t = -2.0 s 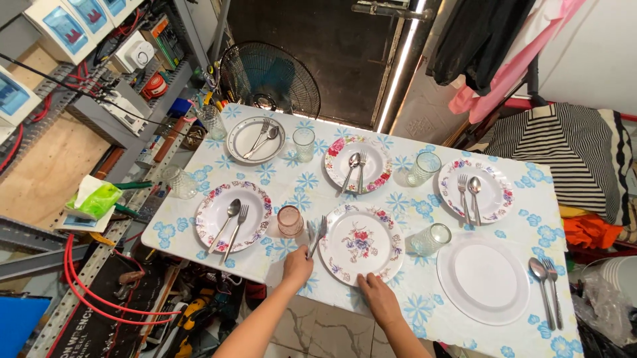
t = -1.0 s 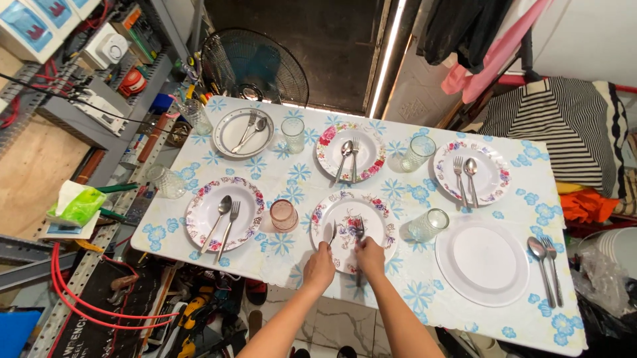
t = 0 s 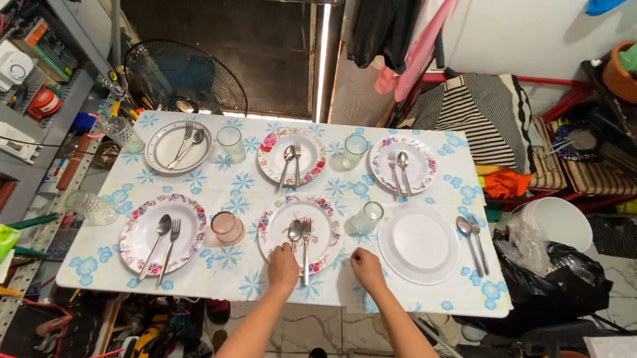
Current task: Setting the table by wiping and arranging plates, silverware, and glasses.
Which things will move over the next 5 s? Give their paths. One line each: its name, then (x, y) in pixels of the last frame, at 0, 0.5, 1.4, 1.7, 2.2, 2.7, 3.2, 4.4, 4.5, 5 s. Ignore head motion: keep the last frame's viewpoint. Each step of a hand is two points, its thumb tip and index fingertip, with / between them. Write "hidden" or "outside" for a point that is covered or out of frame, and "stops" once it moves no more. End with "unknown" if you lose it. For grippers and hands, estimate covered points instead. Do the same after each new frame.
left hand: (289, 254)/(289, 249) (341, 235)/(340, 225) (362, 216)/(372, 197) (370, 224)/(354, 196) (372, 233)/(359, 203) (377, 250)/(370, 240) (380, 256)/(386, 243) (362, 253)/(368, 250) (360, 252)/(364, 248) (321, 223)/(326, 217)
right hand: (352, 258)/(354, 256) (380, 264)/(383, 265) (381, 270)/(384, 271) (378, 269)/(380, 268) (396, 264)/(393, 261) (434, 258)/(447, 252) (448, 264)/(460, 268) (434, 296)/(428, 289) (430, 296)/(424, 288) (416, 257)/(413, 255)

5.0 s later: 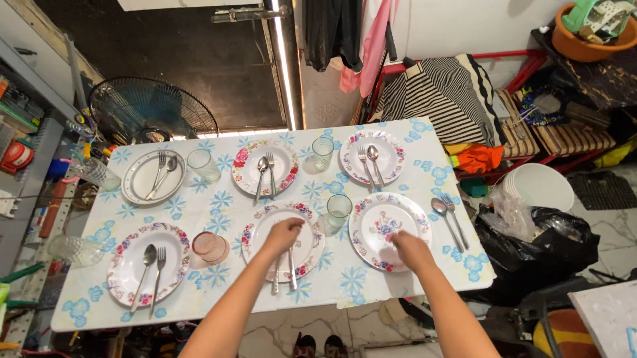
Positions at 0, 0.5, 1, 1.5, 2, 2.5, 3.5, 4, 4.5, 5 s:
metal spoon: (446, 220) (446, 220) (446, 220) (446, 220) (446, 220) (446, 220) (446, 220) (438, 204) (395, 218) (371, 239)
metal fork: (457, 221) (457, 221) (457, 221) (457, 221) (457, 221) (457, 221) (457, 221) (443, 204) (386, 224) (391, 235)
clear ribbed glass: (320, 154) (320, 154) (320, 154) (326, 148) (401, 129) (423, 132) stops
left hand: (298, 229)/(303, 222) (281, 211)/(285, 205) (322, 170)/(297, 150) (338, 152)/(310, 132) (411, 142)/(387, 108) (369, 147)/(351, 130) (350, 148)/(346, 140) (342, 162)/(344, 154) (383, 226)/(380, 216) (370, 235)/(368, 238)
right hand: (395, 243)/(392, 242) (365, 210)/(364, 208) (371, 177)/(367, 176) (392, 173)/(386, 174) (394, 154)/(401, 133) (407, 147)/(423, 140) (442, 189)/(444, 190) (446, 217)/(448, 214) (395, 227)/(394, 225) (388, 242)/(394, 238)

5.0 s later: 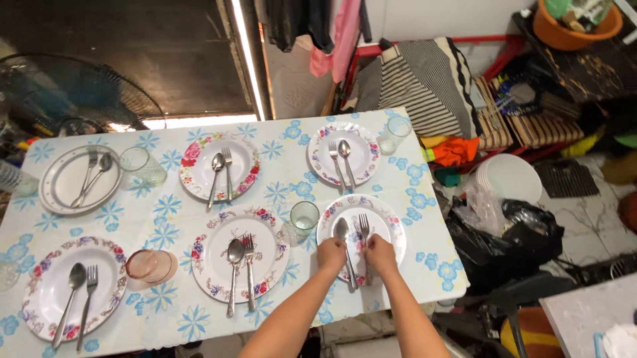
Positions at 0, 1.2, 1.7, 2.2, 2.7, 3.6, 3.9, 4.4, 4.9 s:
clear textured glass: (303, 220) (316, 215) (435, 224) (440, 225) (438, 219) (420, 221) stops
pink glass: (150, 266) (150, 266) (150, 266) (150, 266) (150, 266) (162, 257) (191, 236) (268, 212) (305, 224)
left hand: (344, 242)/(342, 245) (262, 236)/(263, 231) (261, 229)/(264, 225) (260, 233)/(263, 228) (254, 235)/(256, 230) (170, 261)/(150, 239) (168, 234)/(171, 229) (180, 253)/(184, 245) (178, 287)/(181, 265)
right hand: (363, 250)/(368, 245) (305, 228)/(322, 206) (415, 225)/(445, 219) (419, 228)/(444, 222) (420, 230)/(454, 226) (252, 247)/(251, 243) (196, 261)/(206, 244) (257, 224)/(282, 205) (290, 232)/(324, 216)

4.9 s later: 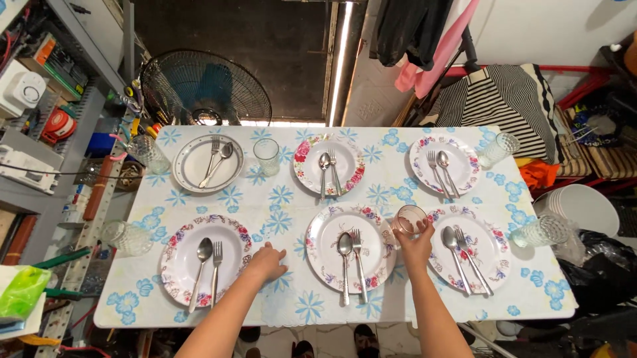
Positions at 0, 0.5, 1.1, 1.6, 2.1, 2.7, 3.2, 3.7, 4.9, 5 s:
pink glass: (409, 223) (393, 210) stops
clear ribbed glass: (267, 156) (267, 156) (267, 156) (263, 148) (370, 130) (375, 141) stops
clear textured glass: (149, 154) (149, 154) (149, 154) (149, 154) (149, 154) (149, 154) (149, 154) (149, 154) (201, 113) (223, 118)
left hand: (285, 267)/(284, 248) (283, 266)/(283, 252) (282, 249)/(274, 247) (278, 217)/(271, 219) (276, 197)/(272, 194) (269, 195)/(266, 192) (251, 200)/(250, 196) (180, 162)/(158, 151) (211, 119)/(189, 99) (231, 126)/(211, 102)
right hand: (394, 230)/(427, 218) (362, 219)/(362, 212) (262, 165)/(282, 143) (257, 161)/(271, 139) (359, 138)/(379, 125) (366, 157)/(385, 156) (348, 173)/(354, 175) (280, 176)/(276, 175) (271, 174)/(264, 171) (268, 173)/(265, 176)

